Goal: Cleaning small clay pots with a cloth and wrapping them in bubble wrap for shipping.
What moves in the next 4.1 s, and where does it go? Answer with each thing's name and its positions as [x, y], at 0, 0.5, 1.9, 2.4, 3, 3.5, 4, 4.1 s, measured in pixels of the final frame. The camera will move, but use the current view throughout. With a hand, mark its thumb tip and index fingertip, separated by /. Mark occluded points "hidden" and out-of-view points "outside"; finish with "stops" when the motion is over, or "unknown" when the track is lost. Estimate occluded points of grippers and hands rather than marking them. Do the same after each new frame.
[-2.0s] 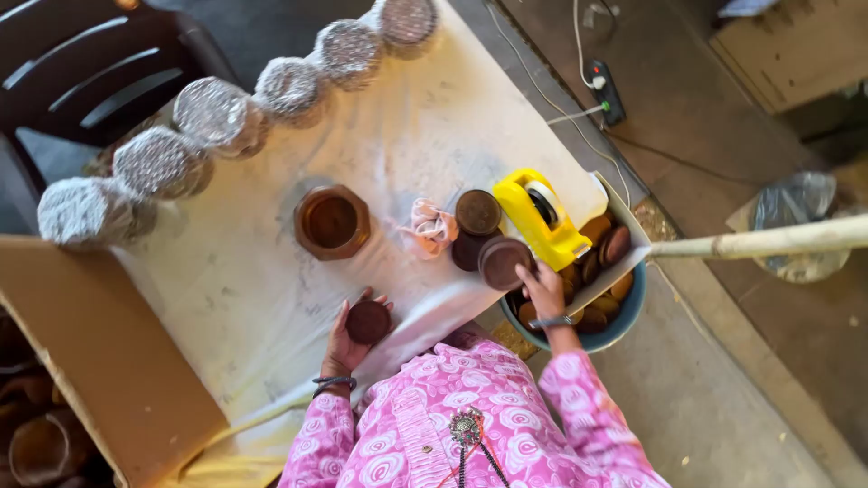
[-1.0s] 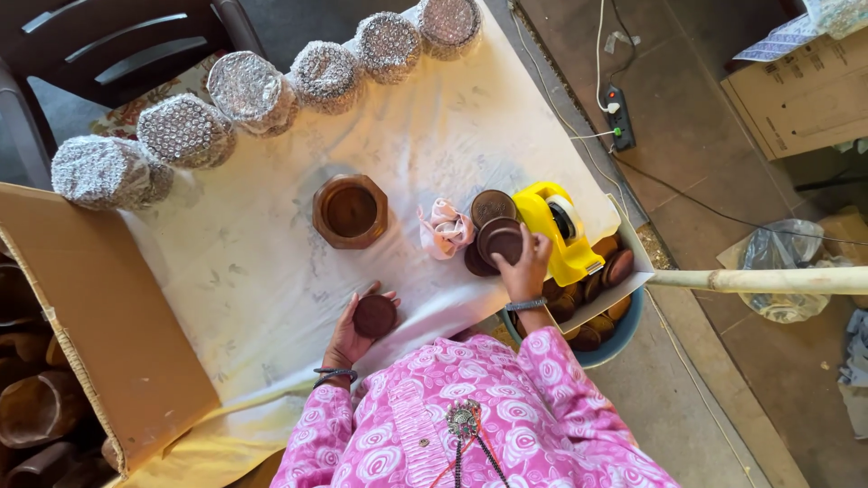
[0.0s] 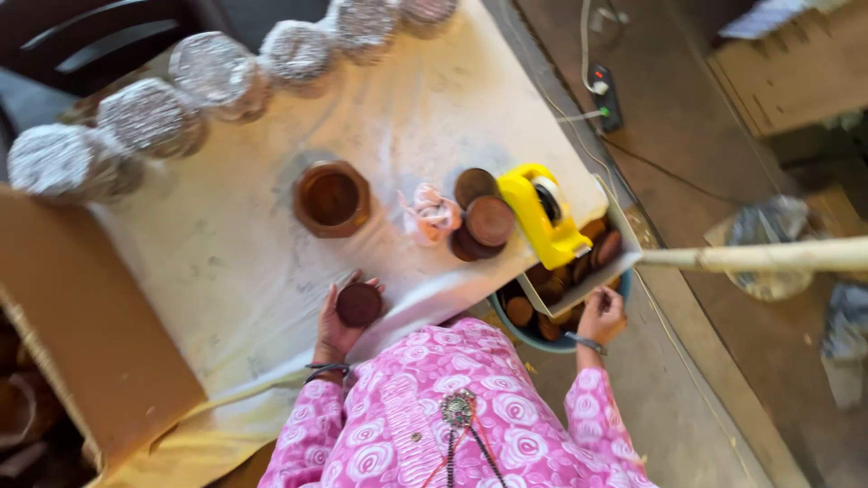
pink cloth: [431, 216] [431, 216] [328, 277] [209, 359] [257, 262] [214, 335] [249, 236] [265, 241]
small reddish-brown disc: [358, 304] [396, 272] [430, 263] stops
brown rimmed disc: [488, 220] [490, 213] [310, 275] [227, 310] hidden hidden [263, 320] [259, 312]
left hand: [332, 284]/[360, 273] [369, 253]/[391, 258] [270, 269]/[302, 232] [187, 327]/[196, 284] [245, 266]/[256, 245] [206, 306]/[228, 263] [195, 326]/[230, 271] [199, 318]/[231, 267]
right hand: [602, 288]/[605, 285] [476, 223]/[492, 179] [352, 282]/[344, 262] [247, 341]/[217, 324] [289, 260]/[279, 248] [264, 329]/[233, 314] [279, 235]/[272, 225] [293, 255]/[293, 248]

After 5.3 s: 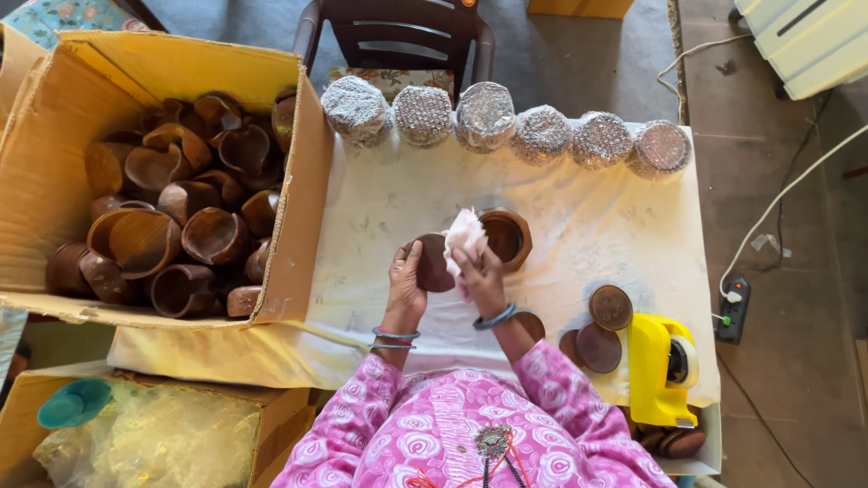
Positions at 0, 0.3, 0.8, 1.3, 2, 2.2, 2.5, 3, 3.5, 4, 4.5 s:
pink cloth: [464, 241] [435, 260] [426, 253] [444, 229] [569, 335] [561, 337] [561, 334] [562, 386] [570, 386] [515, 267] [386, 259]
brown rimmed disc: [434, 263] [429, 260] [420, 254] [410, 248] [509, 240] [513, 238] [513, 246] stops
dark purple-brown disc: [598, 347] [598, 347] [598, 347] [598, 347] [598, 347] [598, 347] [598, 347] [598, 347] [593, 347] [488, 273] [417, 226]
left hand: [415, 244]/[417, 240] [418, 241]/[453, 233] [420, 238]/[450, 233] [391, 232]/[389, 220] [502, 235]/[491, 221] [503, 239]/[495, 222] [503, 252]/[504, 244] [608, 340]/[593, 322] [596, 336]/[586, 333] [489, 296]/[490, 291] [381, 230]/[419, 210]
right hand: [455, 249]/[454, 247] [430, 276]/[434, 259] [428, 279]/[426, 253] [436, 232]/[433, 230] [569, 339]/[569, 334] [566, 342]/[565, 339] [564, 345]/[564, 337] [572, 401]/[578, 393] [586, 406]/[592, 395] [515, 291]/[523, 270] [398, 273]/[390, 244]

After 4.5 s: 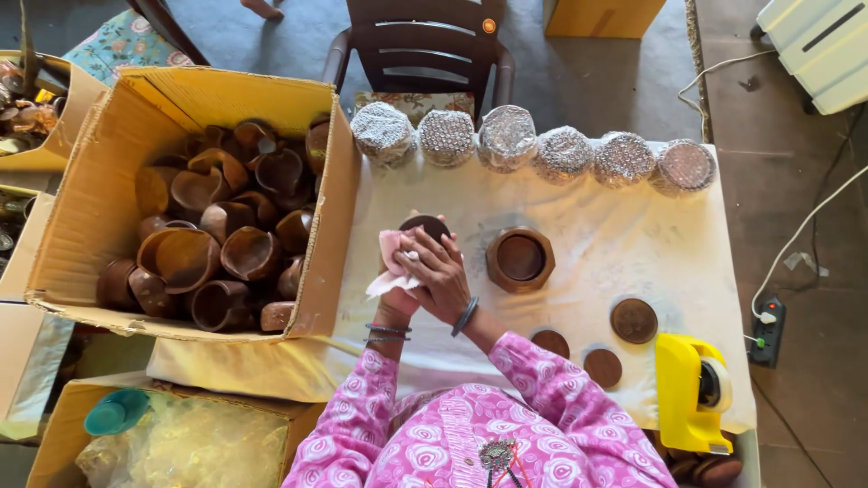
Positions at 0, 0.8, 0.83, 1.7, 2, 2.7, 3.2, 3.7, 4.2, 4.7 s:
pink cloth: [393, 266] [437, 196] [445, 204] [407, 240] [418, 246] [455, 229] [452, 257] [436, 234] [420, 233] [460, 282]
dark purple-brown disc: [425, 236] [428, 241] [428, 243] [418, 255] [415, 259] [449, 269] [440, 277] [435, 271] [431, 279] [443, 248]
left hand: [388, 239]/[425, 219] [404, 224]/[417, 207] [400, 225]/[413, 215] [401, 231]/[435, 216] [394, 238]/[417, 220] [448, 256]/[454, 246] [411, 241]/[452, 236] [416, 246]/[437, 233] [414, 252]/[436, 247] [426, 241]/[422, 224]
right hand: [405, 280]/[397, 251] [442, 208]/[448, 196] [445, 213]/[449, 204] [418, 252]/[415, 224] [426, 255]/[431, 231] [460, 233]/[464, 223] [465, 255]/[458, 250] [447, 253]/[449, 227] [428, 251]/[426, 222] [454, 269]/[455, 258]

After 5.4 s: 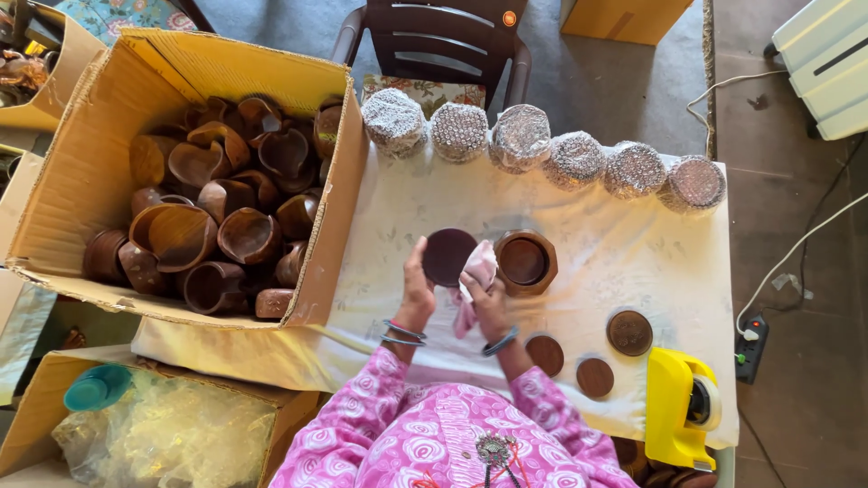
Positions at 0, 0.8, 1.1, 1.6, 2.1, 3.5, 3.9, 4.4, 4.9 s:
pink cloth: [476, 278] [440, 253] [469, 267] [442, 261] [514, 329] [572, 362] [584, 333] [592, 335] [592, 335]
dark purple-brown disc: [449, 258] [436, 252] [442, 253] [462, 265] [485, 278] [524, 266] [524, 266] [524, 266] [540, 324]
left hand: [421, 240]/[436, 237] [428, 256]/[437, 242] [419, 251]/[427, 241] [428, 251]/[457, 240] [489, 271]/[490, 262] [509, 277]/[505, 288] [508, 280]/[504, 287] [510, 280]/[508, 289] [481, 281]/[484, 289]
right hand: [465, 274]/[460, 273] [451, 272]/[452, 236] [467, 267]/[469, 259] [443, 272]/[451, 244] [511, 328]/[514, 322] [569, 359]/[575, 354] [575, 341]/[590, 329] [539, 267]/[549, 259] [561, 333]/[573, 323]

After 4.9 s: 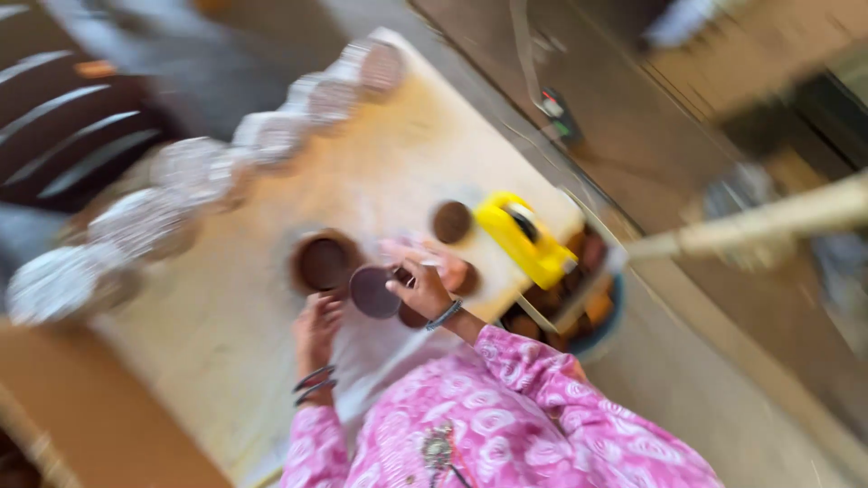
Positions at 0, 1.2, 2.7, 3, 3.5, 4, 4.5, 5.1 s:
pink cloth: [427, 258] [427, 258] [427, 258] [397, 253] [278, 315] [250, 349] [283, 323] [243, 365]
olive-brown rimmed disc: [452, 221] [452, 221] [326, 316] [319, 317] [324, 330] hidden hidden [292, 315]
left hand: [315, 298]/[328, 299] [308, 296]/[325, 304] [275, 318]/[313, 281] [269, 321]/[302, 284] [277, 324]/[299, 290] [236, 354]/[259, 310] [266, 318]/[294, 295] [249, 332]/[262, 300]
right hand: [395, 282]/[397, 266] [550, 283]/[566, 275] [365, 261]/[364, 238] [412, 268]/[395, 254] [302, 322]/[274, 307] [283, 356]/[247, 342] [300, 323]/[296, 312] [278, 372]/[243, 359]

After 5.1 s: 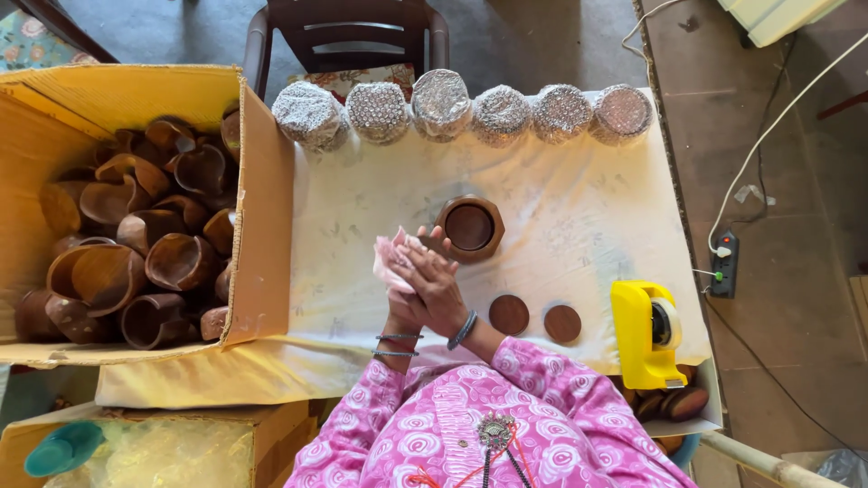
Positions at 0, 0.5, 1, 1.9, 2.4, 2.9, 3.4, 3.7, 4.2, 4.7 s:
pink cloth: [393, 262] [444, 257] [423, 255] [427, 252] [407, 264] [418, 258] [399, 268] [440, 219] [454, 295] [518, 320]
olive-brown rimmed disc: [429, 253] [423, 267] [411, 264] [424, 255] [432, 249] [428, 252] [424, 254] [438, 267] [440, 244] [470, 229]
left hand: [394, 242]/[423, 225] [401, 244]/[414, 248] [394, 246]/[424, 231] [403, 251]/[438, 234] [384, 249]/[425, 230] [406, 250]/[433, 247] [389, 250]/[417, 233] [419, 250]/[435, 237] [420, 240]/[425, 242] [465, 235]/[455, 229]
right hand: [403, 287]/[391, 258] [440, 262]/[438, 255] [425, 274]/[435, 239] [425, 273]/[427, 246] [410, 289]/[400, 262] [427, 273]/[421, 261] [403, 296]/[396, 269] [436, 234]/[442, 226] [454, 288]/[445, 289] [530, 311]/[524, 306]

